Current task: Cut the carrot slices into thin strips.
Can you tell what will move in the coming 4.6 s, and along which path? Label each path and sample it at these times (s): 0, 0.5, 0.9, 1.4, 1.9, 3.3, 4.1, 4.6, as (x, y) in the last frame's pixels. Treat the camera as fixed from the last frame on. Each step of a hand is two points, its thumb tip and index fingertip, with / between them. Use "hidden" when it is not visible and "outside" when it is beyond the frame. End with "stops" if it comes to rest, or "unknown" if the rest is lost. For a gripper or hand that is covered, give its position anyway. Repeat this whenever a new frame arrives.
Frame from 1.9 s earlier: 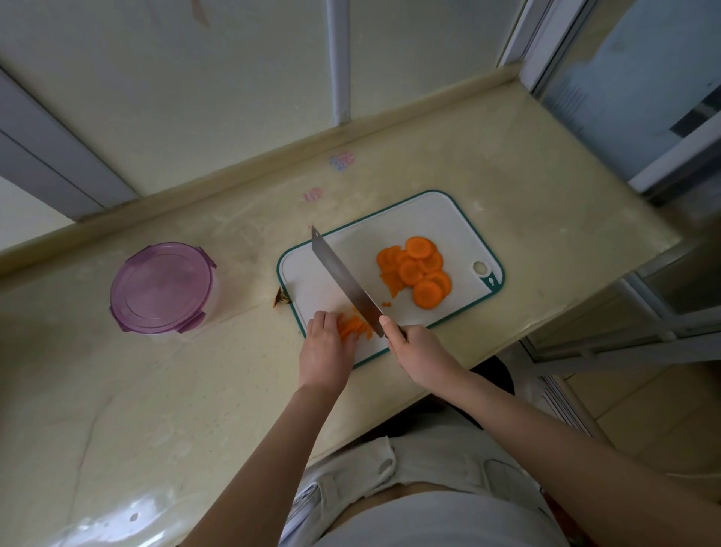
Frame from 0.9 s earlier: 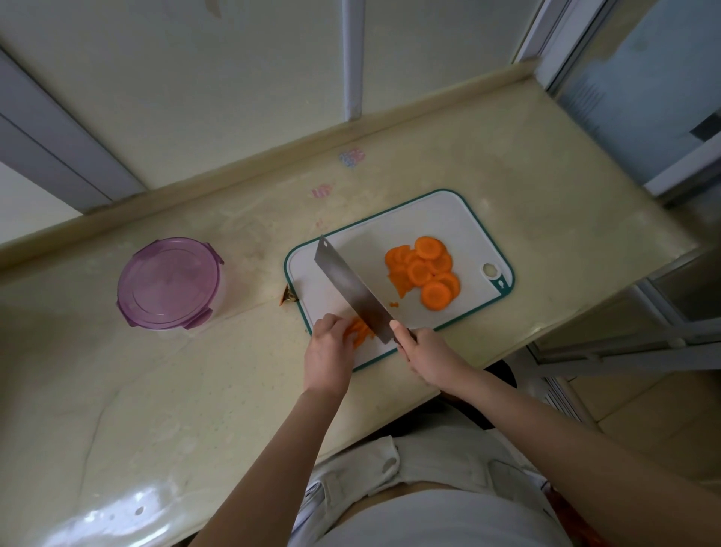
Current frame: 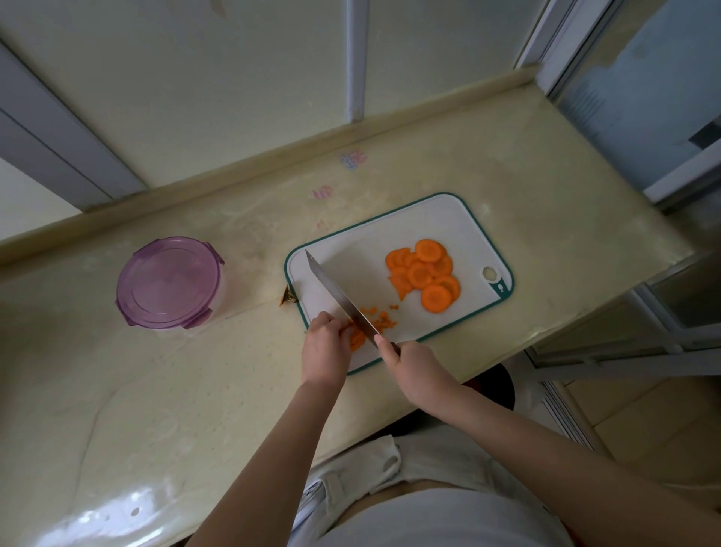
steel kitchen knife: (344, 301) (348, 298) (358, 290) (342, 306) (333, 300) (331, 303) (341, 291) (331, 305)
left hand: (346, 325)/(349, 324) (349, 327)/(352, 326) (352, 333)/(349, 323) (354, 343)/(348, 327) (350, 348)/(348, 335) (345, 333)/(348, 330) (349, 348)/(340, 337) (343, 346)/(344, 346)
right hand: (373, 337)/(397, 375) (380, 329)/(397, 368) (386, 321)/(404, 362) (371, 336)/(394, 378) (366, 335)/(385, 374) (367, 338)/(393, 369) (373, 323)/(398, 362) (366, 338)/(393, 373)

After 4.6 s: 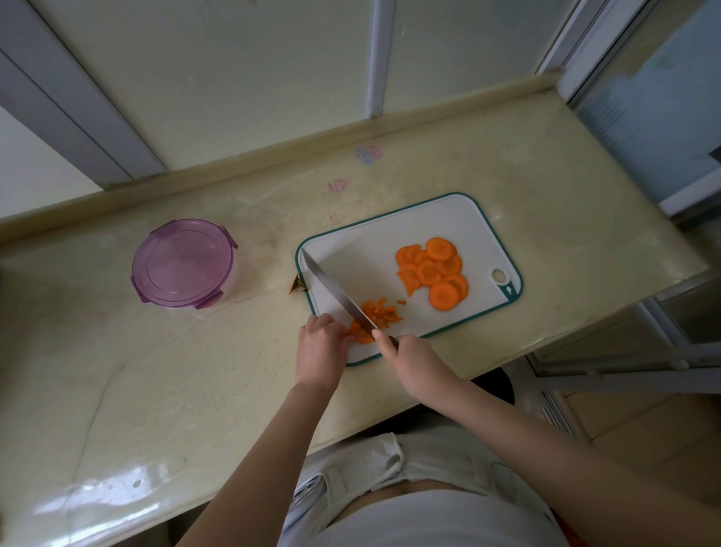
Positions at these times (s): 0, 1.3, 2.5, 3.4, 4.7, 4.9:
bunch of finely cut carrot pieces: (373, 319) (373, 318) (369, 322) (380, 318) (380, 311) (389, 309)

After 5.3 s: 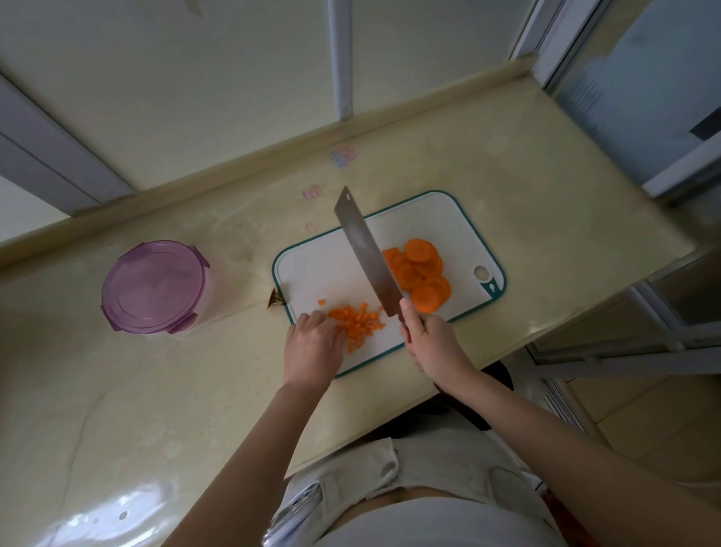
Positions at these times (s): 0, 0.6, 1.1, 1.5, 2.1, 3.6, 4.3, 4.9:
steel kitchen knife: (370, 255) (464, 228) (464, 218) (461, 219) (441, 228) (366, 272) (332, 287) (348, 283)
bunch of finely cut carrot pieces: (357, 324) (374, 301) stops
small stack of carrot slices: (426, 297) (435, 293) (421, 256) (426, 258) (394, 255) (344, 321) (345, 328) (349, 322)
left hand: (339, 337)/(339, 332) (424, 293)/(446, 264) (420, 264)/(409, 263) (429, 259)/(426, 244) (395, 258)/(397, 245) (339, 319)/(331, 303) (345, 332)/(332, 302) (364, 332)/(339, 298)
right hand: (403, 298)/(408, 337) (475, 272)/(467, 311) (477, 263)/(471, 299) (475, 263)/(469, 300) (457, 272)/(454, 312) (392, 299)/(405, 340) (365, 327)/(389, 365) (375, 318)/(395, 359)

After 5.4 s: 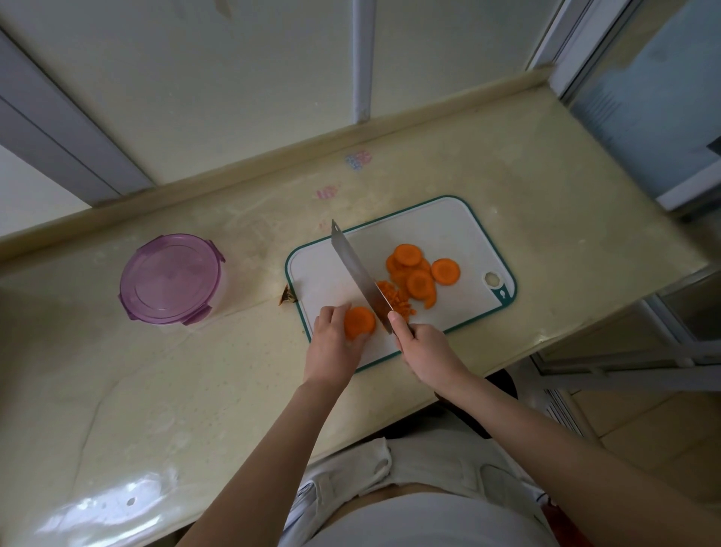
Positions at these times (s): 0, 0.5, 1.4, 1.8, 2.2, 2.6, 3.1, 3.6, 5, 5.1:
steel kitchen knife: (362, 279) (357, 278) (350, 287) (340, 286) (345, 283) (351, 279) (344, 290) (337, 289) (345, 291) (345, 296)
left hand: (366, 327)/(346, 299) (358, 324)/(341, 301) (348, 320)/(344, 312) (349, 321)/(345, 316) (348, 324)/(343, 316) (348, 323)/(341, 313) (349, 322)/(343, 319) (350, 323)/(344, 318) (346, 323)/(338, 313) (346, 322)/(339, 314)
right hand: (387, 314)/(405, 355) (384, 314)/(401, 357) (378, 320)/(399, 362) (368, 326)/(383, 358) (377, 319)/(398, 356) (379, 317)/(397, 360) (374, 324)/(398, 363) (366, 327)/(383, 355) (374, 320)/(399, 361) (373, 325)/(399, 365)

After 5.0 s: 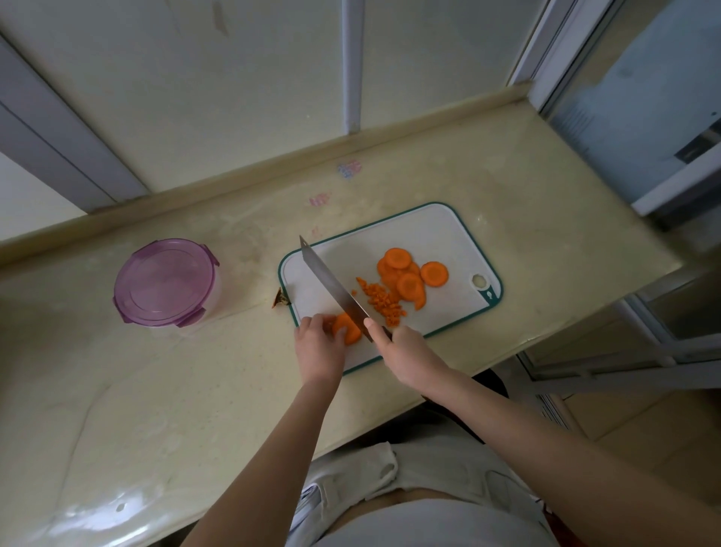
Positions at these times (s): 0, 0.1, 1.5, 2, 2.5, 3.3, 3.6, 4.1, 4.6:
right hand: (365, 319)/(390, 358) (364, 324)/(390, 362) (362, 310)/(383, 349) (368, 324)/(392, 362) (359, 334)/(381, 369) (358, 311)/(382, 347) (360, 310)/(383, 349) (367, 329)/(394, 366) (363, 332)/(384, 359)

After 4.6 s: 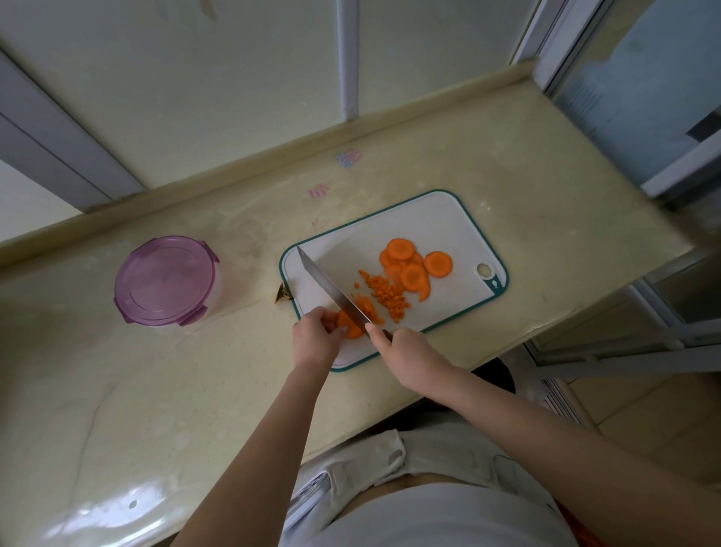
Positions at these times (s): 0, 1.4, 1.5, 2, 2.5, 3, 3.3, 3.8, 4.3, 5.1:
steel kitchen knife: (337, 294) (341, 297) (341, 300) (336, 296) (329, 285) (338, 279) (341, 298) (336, 301) (323, 293) (332, 277)
right hand: (367, 326)/(389, 354) (371, 324)/(401, 359) (371, 328)/(401, 362) (365, 324)/(390, 356) (359, 315)/(384, 347) (369, 309)/(395, 347) (371, 329)/(398, 366) (364, 333)/(391, 370) (354, 328)/(369, 358) (360, 304)/(386, 341)

